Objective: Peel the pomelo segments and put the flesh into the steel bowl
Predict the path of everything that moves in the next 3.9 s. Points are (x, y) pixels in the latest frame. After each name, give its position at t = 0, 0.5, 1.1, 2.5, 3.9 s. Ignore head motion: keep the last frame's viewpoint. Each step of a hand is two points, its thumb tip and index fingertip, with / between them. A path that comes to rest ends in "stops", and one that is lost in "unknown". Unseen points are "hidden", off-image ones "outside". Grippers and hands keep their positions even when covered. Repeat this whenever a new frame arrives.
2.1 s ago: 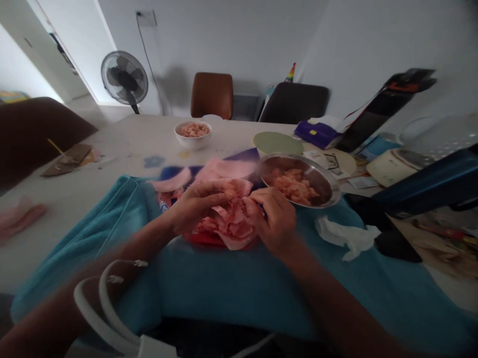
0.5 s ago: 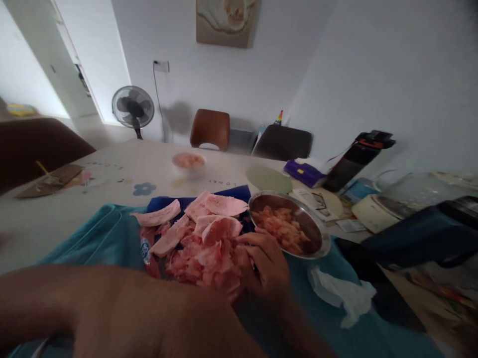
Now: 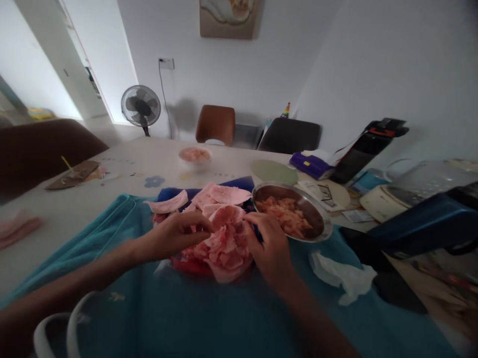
left hand: (211, 231)/(213, 234) (200, 225)/(207, 223) (225, 213)/(218, 218) (230, 221)/(233, 213) (229, 228)/(232, 211)
right hand: (247, 222)/(240, 220) (260, 214)/(254, 204) (257, 220)/(241, 217) (237, 227)/(234, 226) (230, 233)/(229, 236)

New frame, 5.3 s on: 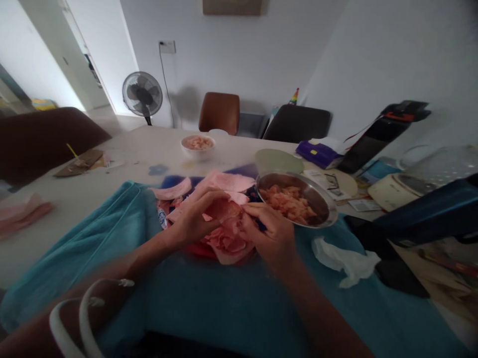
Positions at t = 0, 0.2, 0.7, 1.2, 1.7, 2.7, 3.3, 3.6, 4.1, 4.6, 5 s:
pink pomelo segment: (226, 210) (227, 212) (224, 209) (225, 212) (227, 217) (230, 219) (232, 217) (234, 222) (233, 219) (221, 198) (216, 197)
left hand: (221, 213)/(230, 199) (223, 216)/(233, 203) (224, 214)/(228, 199) (221, 217)/(230, 204) (225, 221)/(232, 210) (211, 223)/(243, 207) (218, 216)/(242, 215) (222, 221)/(243, 219) (224, 224)/(240, 223) (221, 205)/(221, 198) (219, 203)/(228, 186)
right hand: (245, 212)/(236, 213) (248, 214)/(240, 219) (240, 211)/(238, 211) (244, 214)/(236, 219) (246, 215)/(239, 222) (241, 220)/(236, 225) (235, 216)/(236, 219) (234, 222)/(236, 221) (235, 221)/(238, 227) (233, 209)/(227, 207) (222, 211)/(224, 204)

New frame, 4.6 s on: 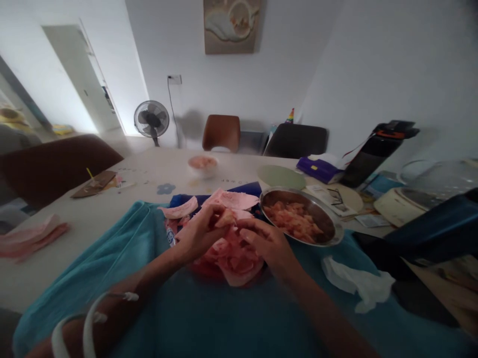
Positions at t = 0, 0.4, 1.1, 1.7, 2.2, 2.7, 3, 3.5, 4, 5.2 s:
pink pomelo segment: (226, 218) (221, 217) (232, 226) (234, 222) (231, 217) (234, 220) (231, 222) (229, 220) (220, 216) (220, 220)
left hand: (226, 224)/(226, 217) (225, 223)/(233, 205) (228, 230)/(233, 211) (229, 233)/(237, 226) (231, 223)/(229, 213) unknown
right hand: (238, 229)/(233, 226) (228, 230)/(230, 224) (234, 229)/(227, 226) (241, 227)/(245, 239) (236, 228)/(238, 236) (242, 227)/(247, 240) (237, 230)/(243, 235) (231, 224)/(236, 236) (242, 221)/(238, 213) (233, 217)/(236, 215)

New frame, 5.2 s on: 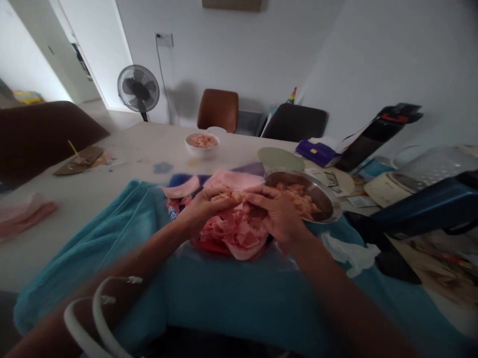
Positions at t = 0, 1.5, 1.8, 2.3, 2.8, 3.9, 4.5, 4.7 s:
left hand: (239, 202)/(239, 201) (240, 200)/(232, 202) (231, 202)/(230, 198) (230, 204)/(228, 200) (225, 201)/(224, 199) (221, 193)/(225, 196) (235, 194)/(228, 193) (235, 192)/(228, 195)
right hand: (244, 195)/(245, 194) (278, 177)/(273, 184) (306, 167)/(303, 157) (236, 201)/(231, 200) (228, 202)/(229, 207) (227, 204)/(231, 210) (321, 181)/(315, 181) (316, 186)/(310, 191)

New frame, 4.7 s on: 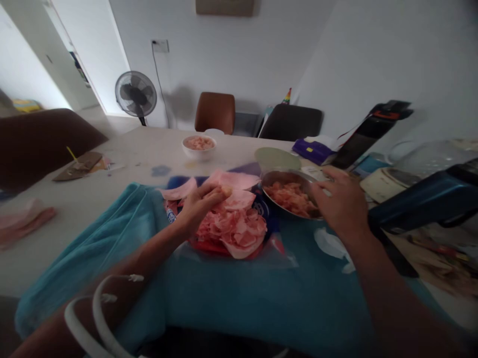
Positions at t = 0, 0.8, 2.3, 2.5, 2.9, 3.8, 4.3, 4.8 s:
pink pomelo segment: (220, 192) (221, 200) (224, 208) (225, 208) (224, 207) (220, 203) (227, 202) (229, 205)
left hand: (231, 191)/(225, 195) (227, 202)/(226, 199) (226, 213)/(224, 212) (223, 212)/(229, 208) (219, 209)/(218, 204) (217, 195)/(216, 194) (230, 196)/(225, 203) (231, 206)/(225, 212)
right hand: (310, 183)/(305, 188) (231, 196)/(232, 195) (234, 214)/(240, 207) (235, 213)/(240, 206) (240, 215)/(240, 207) (241, 201)/(242, 199) (224, 206)/(228, 208) (232, 215)/(234, 218)

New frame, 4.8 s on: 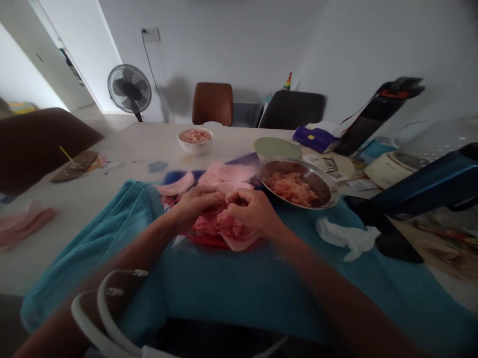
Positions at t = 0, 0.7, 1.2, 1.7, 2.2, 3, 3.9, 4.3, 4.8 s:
pink pomelo segment: (226, 198) (210, 197) (210, 196) (214, 197) (219, 197) (225, 195) (214, 196) (227, 192) (227, 192)
left hand: (228, 199)/(222, 205) (223, 191)/(215, 196) (222, 191)/(216, 193) unknown
right hand: (229, 208)/(232, 210) (249, 333)/(259, 341) unknown

